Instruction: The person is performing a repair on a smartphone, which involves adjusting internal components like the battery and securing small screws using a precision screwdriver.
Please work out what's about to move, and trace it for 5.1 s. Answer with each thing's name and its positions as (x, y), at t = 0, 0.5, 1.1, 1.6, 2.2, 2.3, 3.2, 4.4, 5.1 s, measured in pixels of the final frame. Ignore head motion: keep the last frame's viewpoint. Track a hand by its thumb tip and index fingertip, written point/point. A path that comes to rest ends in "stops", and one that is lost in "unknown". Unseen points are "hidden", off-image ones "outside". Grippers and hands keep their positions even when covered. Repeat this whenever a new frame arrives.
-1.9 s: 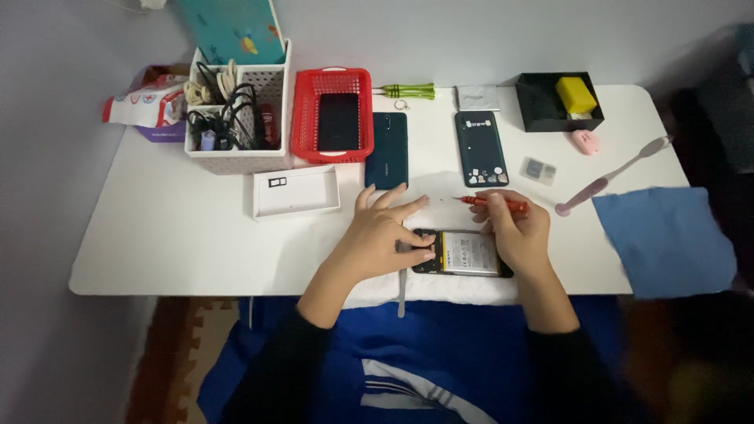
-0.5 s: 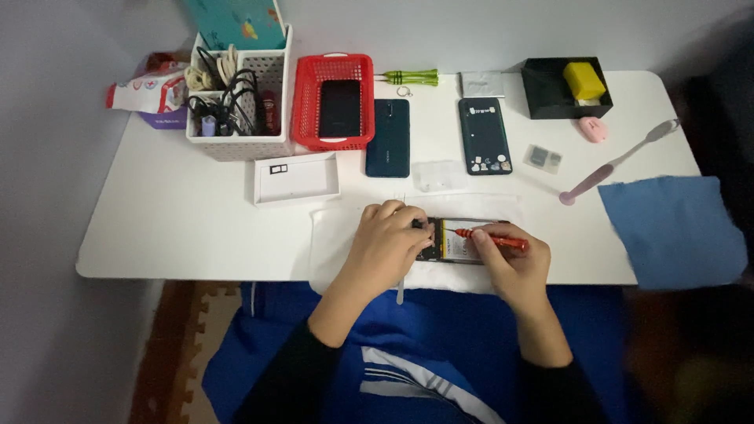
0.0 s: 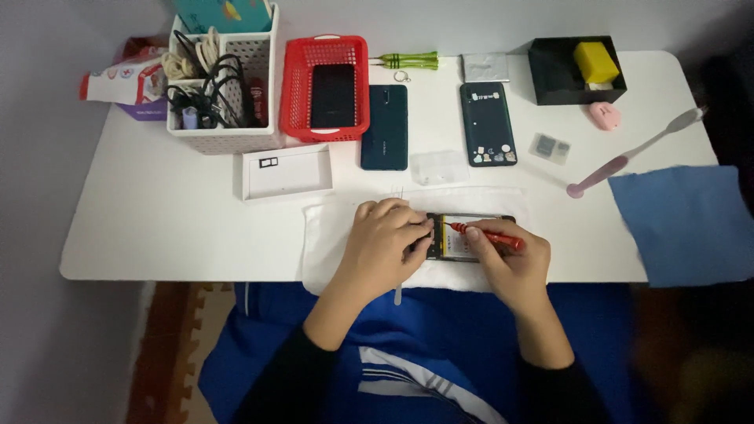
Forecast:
red precision screwdriver: (489, 236) (487, 237) (488, 238) (487, 240) (485, 246) (484, 246) (490, 250) (488, 252) (450, 207)
left hand: (428, 239)/(429, 231) (431, 244)/(429, 231) (430, 245)/(430, 230) (431, 244)/(435, 232) (430, 244)/(438, 218) (430, 243)/(440, 218) (430, 243)/(438, 233) (430, 243)/(434, 228) (432, 244)/(429, 233)
right hand: (467, 227)/(470, 226) (465, 228)/(468, 226) (468, 231)/(470, 231) (467, 230)/(466, 229) (462, 235)/(465, 233) (463, 238)/(466, 236) (472, 239)/(474, 238) (468, 240)/(471, 240) (426, 195)/(442, 205)

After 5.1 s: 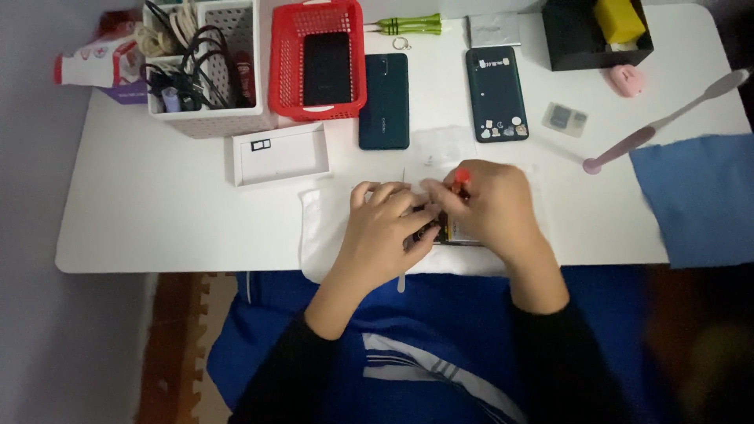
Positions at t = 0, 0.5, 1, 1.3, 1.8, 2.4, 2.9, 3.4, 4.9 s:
left hand: (436, 229)/(433, 217) (434, 227)/(431, 221) (433, 227)/(429, 223) (434, 228)/(427, 226) (435, 225)/(429, 224) (430, 221)/(433, 209) (477, 200)/(462, 184) (457, 199)/(464, 198) (460, 210)/(453, 210)
right hand: (428, 176)/(446, 187) (437, 200)/(440, 214) (429, 210)/(455, 210) (430, 208)/(456, 210) (426, 209)/(452, 211) (429, 209)/(453, 210) (442, 205)/(462, 211) (462, 200)/(454, 165) (376, 131)/(376, 59)

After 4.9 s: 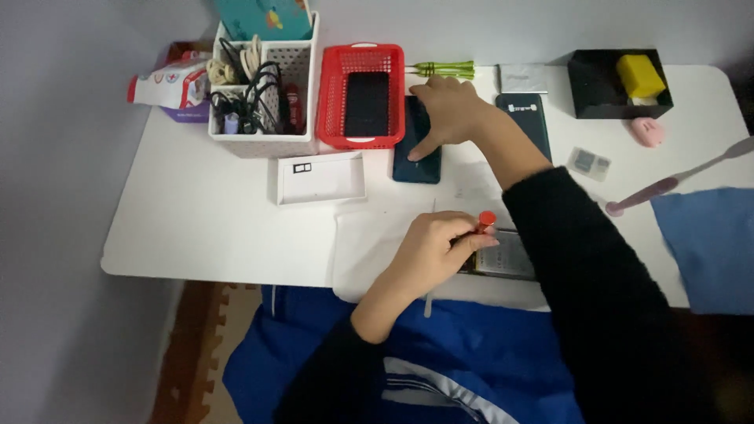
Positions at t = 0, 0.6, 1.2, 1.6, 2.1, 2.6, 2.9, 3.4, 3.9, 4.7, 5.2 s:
dark teal smartphone: (417, 140) (418, 152) (417, 153) (430, 149) (547, 136) outside outside (753, 257) outside outside hidden
right hand: (411, 162)/(414, 97) (406, 171)/(424, 101) (403, 176)/(417, 102) (424, 152)/(431, 91) (540, 134)/(614, 74) outside outside outside (528, 244)/(524, 212) (490, 227)/(474, 209) (474, 225)/(475, 215)

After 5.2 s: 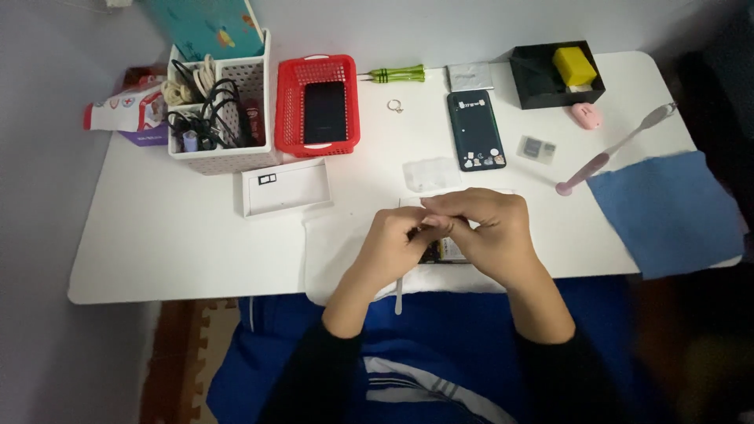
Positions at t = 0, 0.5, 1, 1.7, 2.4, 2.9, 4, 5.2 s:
left hand: (441, 224)/(441, 226) (444, 226)/(444, 221) (438, 219)/(435, 234) (437, 220)/(431, 240) (438, 226)/(422, 228) (441, 229)/(426, 222) (437, 227)/(423, 230) (435, 262)/(433, 240)
right hand: (428, 213)/(427, 203) (434, 205)/(433, 200) (427, 212)/(424, 207) (428, 214)/(427, 205) (422, 219)/(421, 212) (427, 215)/(425, 209) (423, 221)/(420, 215) (440, 208)/(439, 177)

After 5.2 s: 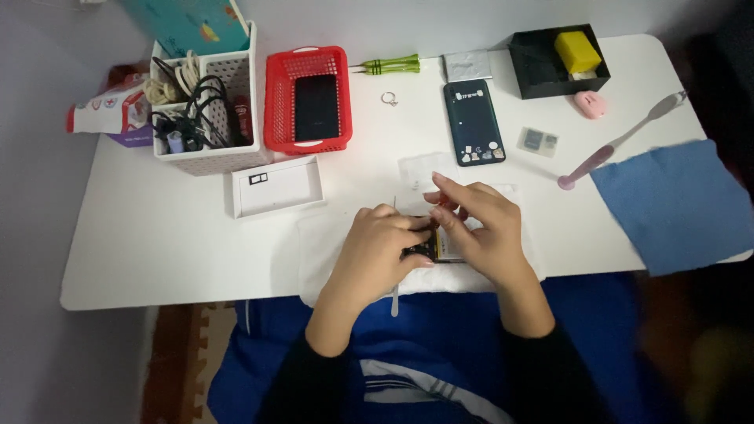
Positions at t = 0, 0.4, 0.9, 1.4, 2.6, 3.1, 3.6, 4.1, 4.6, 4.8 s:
red precision screwdriver: (443, 204) (441, 206) (432, 211) (425, 216) (424, 216) (423, 218) (438, 219) (489, 194) (476, 201) (470, 201)
left hand: (431, 263)/(430, 240) (435, 264)/(421, 249) (432, 234)/(423, 238) (439, 231)/(426, 237) (440, 230)/(425, 234) (439, 234)/(421, 237) (432, 240)/(422, 247) (423, 236)/(438, 227) (419, 238)/(436, 229) (417, 238)/(435, 228)
right hand: (435, 208)/(433, 175) (433, 209)/(429, 176) (427, 214)/(420, 188) (626, 274)/(648, 263) outside (616, 259)/(626, 211) (422, 222)/(429, 215) (489, 189)/(486, 188) (473, 197)/(470, 193) (465, 200)/(464, 194)

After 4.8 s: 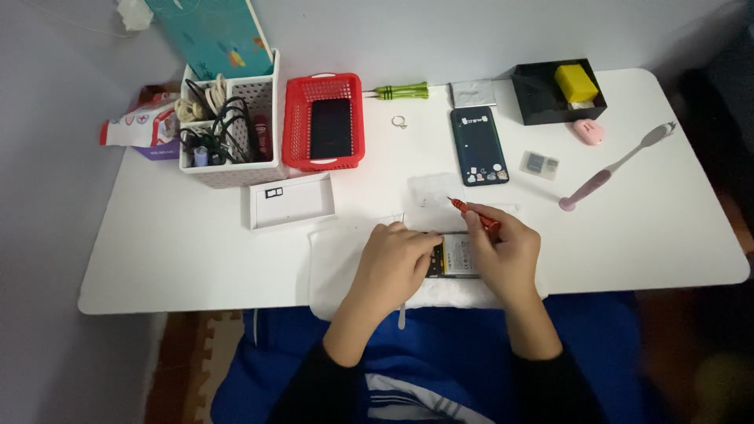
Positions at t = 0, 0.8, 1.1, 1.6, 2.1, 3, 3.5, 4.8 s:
red precision screwdriver: (477, 217) (490, 237) (493, 280) (491, 284) (491, 285) (492, 280) (488, 284) (486, 286)
left hand: (427, 250)/(444, 240) (426, 247)/(438, 236) (424, 251)/(435, 240) (426, 251)/(435, 240) (429, 260)/(437, 239) (435, 263)/(436, 234) (429, 258)/(437, 236) (436, 268)/(439, 236)
right hand: (473, 216)/(471, 210) (489, 233)/(485, 233) (492, 274)/(487, 278) (489, 276)/(486, 281) (488, 280)/(485, 282) (491, 278)/(490, 278) (486, 279)/(485, 282) (487, 282)/(484, 283)

